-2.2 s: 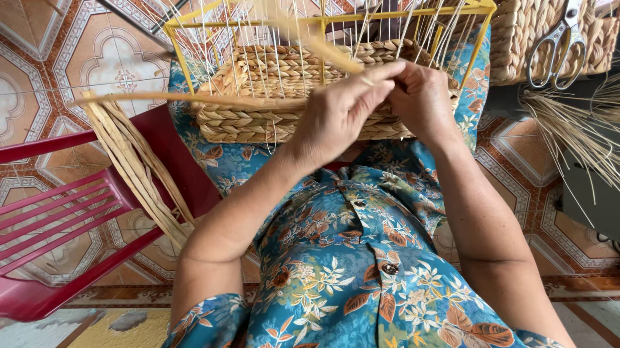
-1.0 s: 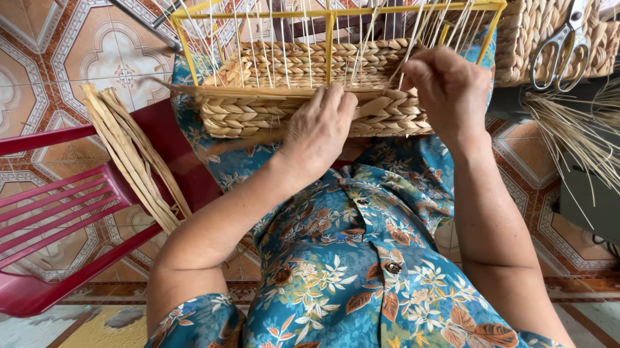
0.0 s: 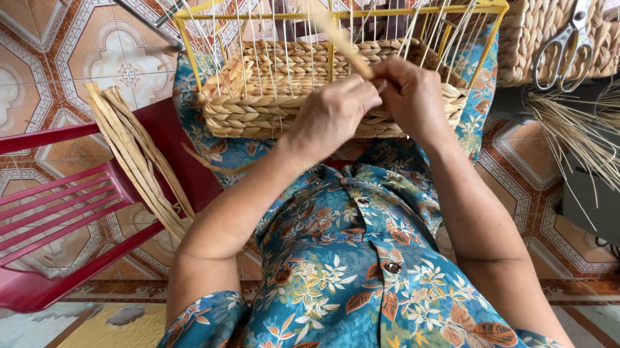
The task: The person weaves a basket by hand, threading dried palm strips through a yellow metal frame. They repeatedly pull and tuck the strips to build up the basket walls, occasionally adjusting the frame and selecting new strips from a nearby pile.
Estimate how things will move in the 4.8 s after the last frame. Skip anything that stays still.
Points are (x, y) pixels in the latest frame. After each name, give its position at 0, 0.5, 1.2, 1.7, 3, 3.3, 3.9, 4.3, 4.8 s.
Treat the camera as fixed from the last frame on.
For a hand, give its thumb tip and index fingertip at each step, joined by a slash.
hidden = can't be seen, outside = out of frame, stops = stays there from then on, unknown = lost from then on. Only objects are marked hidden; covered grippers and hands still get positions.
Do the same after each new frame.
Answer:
woven basket with yellow metal frame: (334, 73) (337, 73) (339, 72) (343, 71) (345, 69) (345, 68) (348, 70) (350, 72) (356, 70)
long dried palm strip: (218, 166) (345, 120) (218, 102) (183, 50) (246, 61) (227, 156) (184, 161) (203, 158) (298, 167)
thinner dried palm strip: (339, 41) (196, 194) (173, 125) (243, 156) (214, 181) (209, 186) (207, 171) (344, 30) (370, 14)
left hand: (380, 98)/(374, 96) (330, 112)/(316, 108) (319, 105)/(319, 89) (337, 92)/(339, 98) (355, 97)/(355, 58) (323, 104)/(311, 90) (320, 102)/(329, 91) (355, 92)/(347, 82) (355, 48)/(358, 30)
right hand: (377, 80)/(376, 77) (369, 88)/(375, 83) (355, 104)/(355, 87) (362, 91)/(360, 90) (363, 78)/(364, 85) (361, 83)/(365, 75) (371, 83)/(369, 77) (362, 78)/(369, 68) (355, 75)/(358, 78)

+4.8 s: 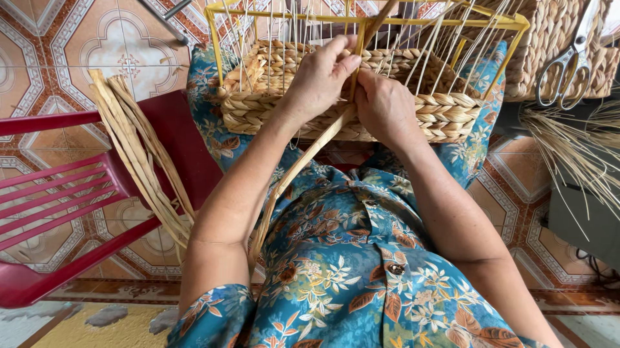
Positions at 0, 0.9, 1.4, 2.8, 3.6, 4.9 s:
woven basket with yellow metal frame: (358, 77) (353, 86) (355, 76) (371, 74) (377, 75) (387, 71)
long dried palm strip: (295, 169) (302, 164) (302, 164) (179, 82) (209, 82) (205, 169)
thinner dried palm strip: (376, 24) (341, 76) (255, 107) (172, 116) (209, 151) (352, 30)
left hand: (359, 56)/(362, 38) (322, 106)/(322, 99) (181, 100)/(194, 86) (317, 85)/(306, 73) (325, 89)/(313, 64) (360, 86)/(356, 84)
right hand: (357, 82)/(359, 85) (480, 101)/(502, 81) (484, 74)/(476, 66) (350, 90)/(352, 77) (359, 88)/(358, 85) (366, 72)/(364, 65)

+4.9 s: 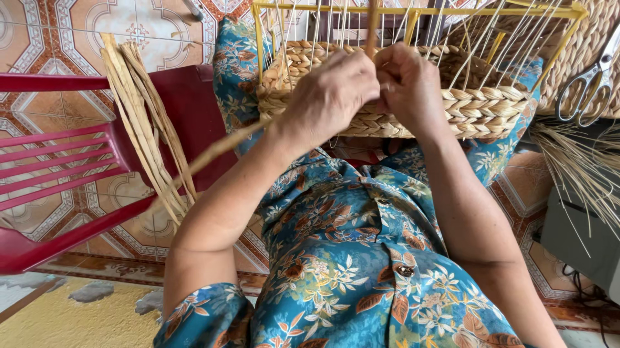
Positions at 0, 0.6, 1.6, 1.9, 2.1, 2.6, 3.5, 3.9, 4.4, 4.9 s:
woven basket with yellow metal frame: (403, 74) (404, 75) (406, 79) (411, 81) (416, 76) (418, 74) (421, 78) stops
long dried palm strip: (208, 155) (332, 106) (143, 106) (346, 38) (376, 27) (176, 90) (142, 113) (177, 153) (301, 120) (150, 147)
thinner dried palm strip: (372, 29) (216, 96) (213, 97) (237, 98) (235, 106) (227, 121) (307, 36) (350, 45) (304, 99) (326, 91)
left hand: (375, 86)/(372, 84) (323, 102)/(308, 84) (326, 71)/(320, 74) (342, 84)/(345, 83) (361, 64)/(352, 70) (319, 88)/(313, 57) (342, 69)/(326, 65) (349, 78)/(344, 78) (279, 103)/(274, 111) (299, 89)/(308, 86)
right hand: (381, 73)/(380, 66) (363, 73)/(371, 68) (349, 94)/(355, 81) (364, 79)/(369, 74) (375, 70)/(374, 72) (355, 80)/(358, 73) (347, 73)/(352, 72) (360, 67)/(359, 67) (346, 76)/(350, 74) (344, 81)/(341, 74)

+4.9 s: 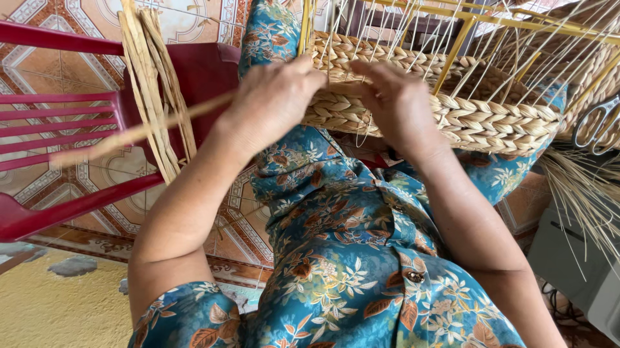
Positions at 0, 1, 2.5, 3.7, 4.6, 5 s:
woven basket with yellow metal frame: (442, 84) (445, 86) (449, 86) (454, 90) stops
long dried palm strip: (150, 128) (202, 41) (186, 101) (315, 30) (193, 108) (208, 86)
thinner dried palm strip: (339, 87) (323, 93) hidden hidden hidden hidden
left hand: (313, 82)/(322, 80) (318, 77)/(307, 48) (331, 69)/(325, 48) (328, 60)/(322, 58) (297, 79)/(285, 81) (314, 84)/(317, 73)
right hand: (360, 79)/(357, 70) (355, 73)/(358, 70) (346, 70)/(346, 71) (346, 67)/(349, 63) (342, 66)/(346, 63) (363, 46)/(360, 47)

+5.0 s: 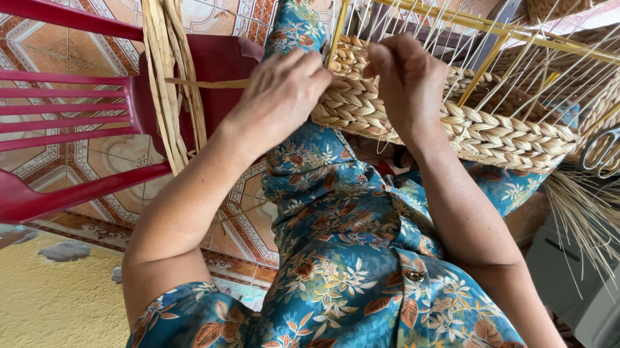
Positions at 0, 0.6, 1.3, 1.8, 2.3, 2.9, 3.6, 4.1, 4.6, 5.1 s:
long dried palm strip: (213, 84) (328, 88) (306, 105) (250, 116) (222, 91) (312, 60) (347, 39) (361, 64) (344, 162) (346, 159)
thinner dried palm strip: hidden hidden (302, 63) (294, 41) (301, 36) (303, 42) (306, 48) (341, 76) hidden hidden
left hand: (318, 85)/(323, 75) (315, 81)/(316, 82) (278, 66)/(282, 51) (332, 98)/(319, 79) (312, 71)/(317, 68) (332, 48)/(337, 42) (333, 74)/(335, 64) (333, 71)/(337, 61) (340, 71)/(338, 62) (349, 67)/(355, 66)
right hand: (369, 49)/(367, 49) (351, 59)/(358, 41) (362, 21)/(358, 22) (309, 64)/(322, 53) (303, 52)/(315, 47) (337, 31)/(332, 29) (352, 65)/(352, 35) (366, 127)/(364, 122) (370, 83)/(368, 59) (370, 76)/(383, 71)

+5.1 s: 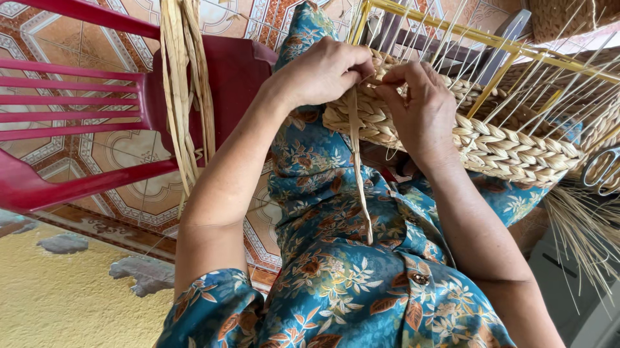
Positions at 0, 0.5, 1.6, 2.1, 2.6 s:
wide dried palm strip: hidden hidden (181, 42) (425, 151) (438, 183)
left hand: (362, 77)/(368, 75) (280, 42)/(287, 25) (193, 64)/(194, 61) (359, 194)/(380, 203) (435, 193)/(421, 175)
right hand: (381, 86)/(394, 82) (411, 97)/(408, 93) (445, 125)/(439, 118) (456, 85)/(457, 64) (443, 196)/(463, 210)

